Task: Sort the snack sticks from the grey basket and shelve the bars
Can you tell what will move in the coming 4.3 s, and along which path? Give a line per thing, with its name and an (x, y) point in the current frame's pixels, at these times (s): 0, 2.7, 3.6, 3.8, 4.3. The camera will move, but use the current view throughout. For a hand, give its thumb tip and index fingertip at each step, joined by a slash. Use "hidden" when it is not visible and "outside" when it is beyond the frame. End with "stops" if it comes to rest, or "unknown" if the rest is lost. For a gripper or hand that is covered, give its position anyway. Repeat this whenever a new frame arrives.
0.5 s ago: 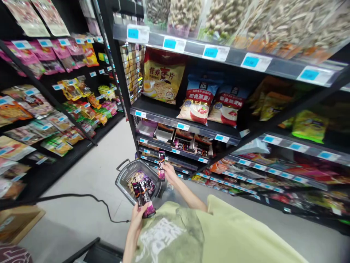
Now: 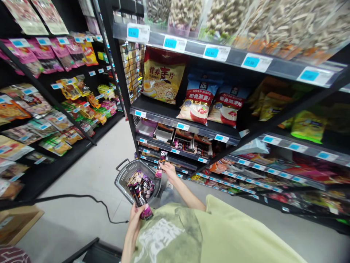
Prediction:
purple and black snack bar: (161, 165) hidden (152, 180) (159, 173) (186, 144)
bunch of dark-wrapped snack bars: (140, 199) (143, 186) (145, 189) (146, 187) (142, 189)
left hand: (146, 204)/(143, 198) (151, 188)/(147, 186) (155, 193)/(151, 193) (155, 191)/(151, 192) (151, 192)/(147, 194)

